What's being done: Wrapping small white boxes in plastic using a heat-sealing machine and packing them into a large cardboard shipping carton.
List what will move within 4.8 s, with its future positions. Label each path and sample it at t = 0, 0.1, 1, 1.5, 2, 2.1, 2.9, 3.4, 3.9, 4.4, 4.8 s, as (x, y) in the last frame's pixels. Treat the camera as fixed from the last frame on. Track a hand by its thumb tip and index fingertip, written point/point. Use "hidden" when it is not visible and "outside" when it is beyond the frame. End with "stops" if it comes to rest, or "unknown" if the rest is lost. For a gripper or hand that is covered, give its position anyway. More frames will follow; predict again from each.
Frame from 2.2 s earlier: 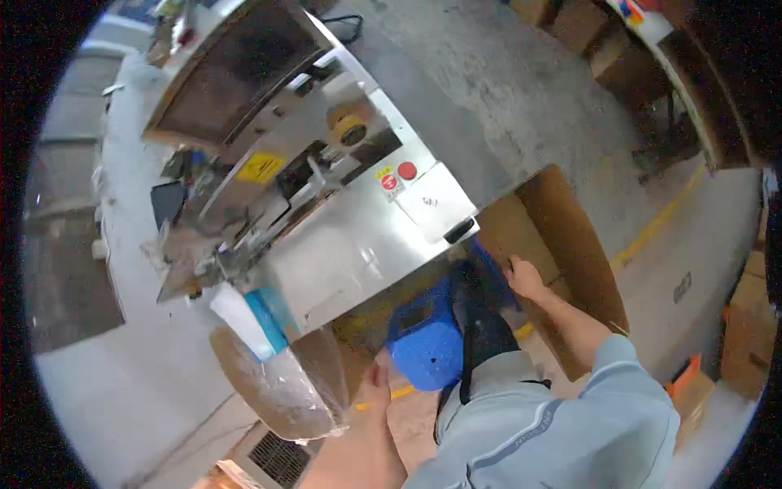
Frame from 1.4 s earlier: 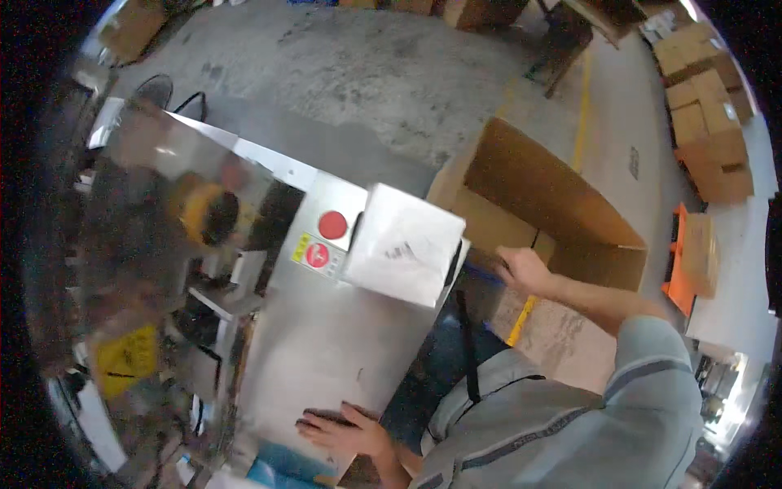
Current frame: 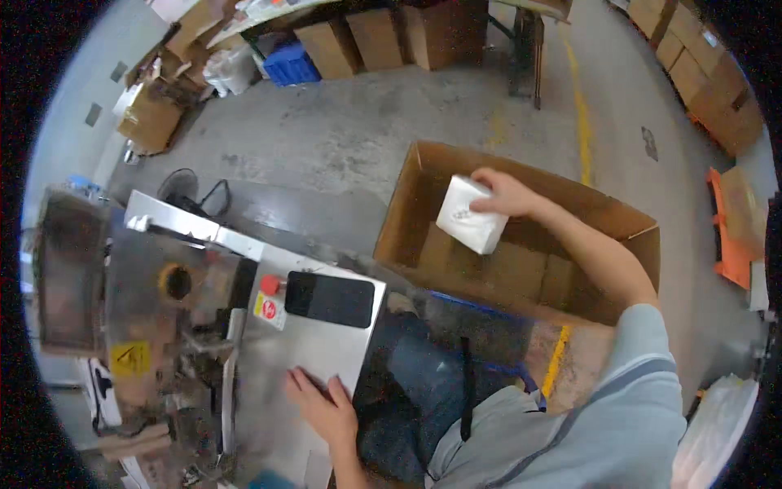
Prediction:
small white box-shaped pack: (472, 214) (468, 234) hidden hidden hidden hidden hidden hidden hidden hidden hidden
clear plastic bag: hidden hidden hidden outside outside outside (354, 467) (340, 447) (231, 396) (236, 395) (242, 402)
left hand: (334, 382)/(300, 371) (340, 381)/(303, 369) (350, 374)/(312, 362) outside outside outside (342, 480)/(323, 478) (324, 469)/(326, 463) (219, 407)/(225, 409) (275, 417)/(253, 415) (309, 429)/(283, 432)
right hand: (478, 210)/(478, 181) (475, 225)/(477, 204) (433, 251)/(430, 236) (515, 250)/(502, 231) (371, 409)/(343, 388) (336, 453)/(302, 433) (363, 463)/(356, 459) (343, 445)/(346, 435) (225, 369)/(230, 362) (239, 390)/(218, 376) (240, 395)/(218, 378)

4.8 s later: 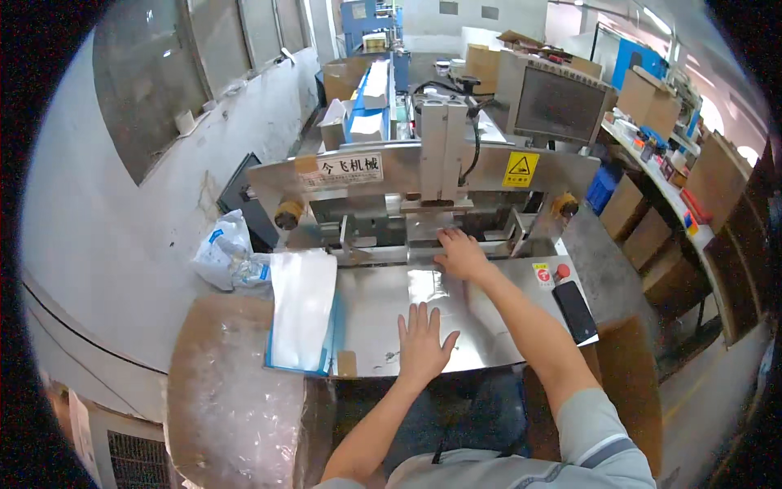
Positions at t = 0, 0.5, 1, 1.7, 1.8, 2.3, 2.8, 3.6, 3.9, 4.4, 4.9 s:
small white box-shaped pack: hidden hidden (434, 273) (434, 273) (444, 268) (459, 323) (553, 338) (556, 370) (552, 376) (563, 372) (594, 347)
clear plastic bag: (428, 263) (429, 266) (435, 278) hidden hidden hidden hidden hidden hidden hidden hidden
right hand: (440, 260)/(445, 235) (441, 242)/(447, 228) (455, 245)/(456, 228) (464, 282)/(472, 273) (459, 277)/(471, 265) (471, 366)/(465, 334) (571, 347)/(572, 329) (565, 378)/(560, 387) (563, 376)/(556, 381) (561, 376)/(555, 380) (593, 372)/(589, 365)

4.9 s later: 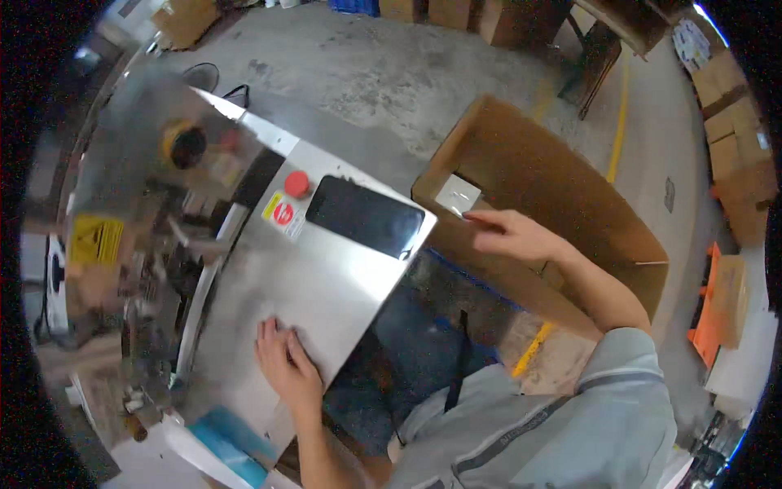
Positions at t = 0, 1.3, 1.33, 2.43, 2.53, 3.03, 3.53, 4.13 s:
clear plastic bag: hidden (204, 448) (205, 452) (361, 436) (356, 428) (337, 423) (328, 421) (203, 309)
left hand: (294, 339)/(292, 332) (195, 461)/(194, 459) (193, 466)/(191, 462) (346, 441)/(344, 436) (345, 438)/(346, 434) (352, 435)/(325, 428) (302, 428)/(303, 421) (185, 310)/(187, 303)
right hand: (480, 236)/(471, 217) (461, 283)/(451, 252) (446, 288)/(434, 256) (356, 430)/(357, 411) (354, 422)/(358, 404) (360, 422)/(354, 415) (339, 412)/(340, 398) (194, 279)/(200, 268)

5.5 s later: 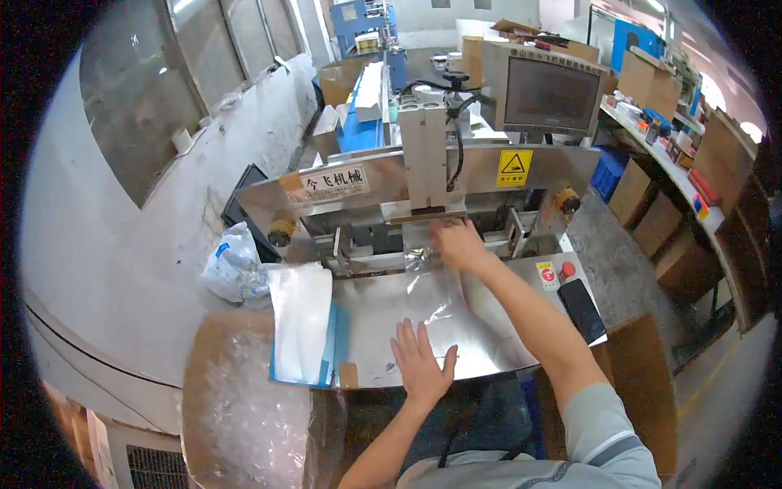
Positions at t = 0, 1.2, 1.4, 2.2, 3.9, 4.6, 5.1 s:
small white box-shaped pack: hidden (435, 275) (436, 283) (504, 361) hidden hidden hidden
left hand: (457, 349)/(426, 325) (423, 299)/(401, 287) (430, 310)/(418, 292) (456, 303)/(447, 295) (481, 361)/(480, 326) (230, 383)/(218, 385) (279, 298)/(277, 300)
right hand: (442, 244)/(441, 230) (460, 289)/(468, 276) (465, 292)/(470, 271) (522, 368)/(522, 320) (547, 388)/(547, 383) (628, 364)/(629, 354) (625, 345)/(625, 327)

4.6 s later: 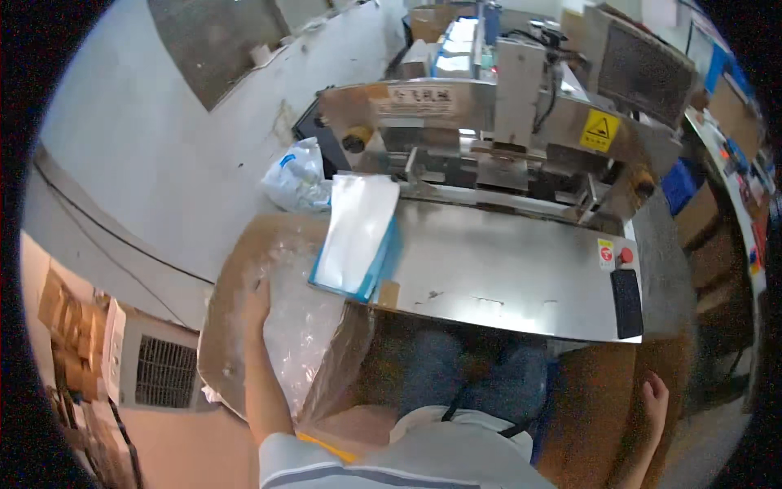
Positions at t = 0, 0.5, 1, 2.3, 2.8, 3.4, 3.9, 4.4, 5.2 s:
clear plastic bag: (358, 230) (366, 216) (496, 305) (487, 378) (497, 258) (501, 221) (497, 223) (499, 219) hidden
left hand: (271, 281)/(258, 282) (345, 205)/(342, 206) (476, 300)/(482, 293) (476, 363)/(470, 359) (492, 218)/(483, 226) (497, 218)/(497, 197) (507, 299)/(494, 274) (499, 293)/(485, 268) (491, 286)/(470, 259)
right hand: (651, 382)/(656, 373) (660, 356)/(665, 338) (556, 314)/(583, 275) (519, 384)/(516, 380) (539, 238)/(541, 243) (515, 214)/(521, 189) (510, 211)/(519, 186) (513, 194)/(521, 180) (540, 247)/(553, 231)

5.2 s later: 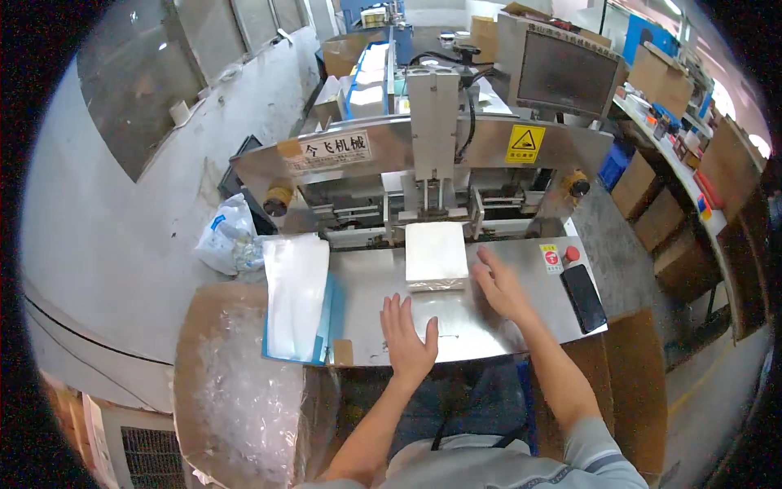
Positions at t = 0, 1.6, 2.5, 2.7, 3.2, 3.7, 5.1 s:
small white box-shaped pack: (435, 254) (555, 336) (576, 399) (555, 393) hidden hidden hidden
clear plastic bag: hidden hidden hidden hidden hidden (287, 293) (458, 359)
left hand: (437, 321)/(410, 300) (415, 228)/(415, 230) (508, 330)/(499, 330) (512, 334)/(502, 331) (517, 348)/(519, 343) (213, 355)/(212, 356) (459, 377)/(452, 371)
right hand: (478, 270)/(488, 250) (569, 345)/(582, 300) (547, 398)/(555, 389) (538, 406)/(553, 391) (582, 367)/(580, 356) (621, 339)/(621, 330) (489, 356)/(491, 354)

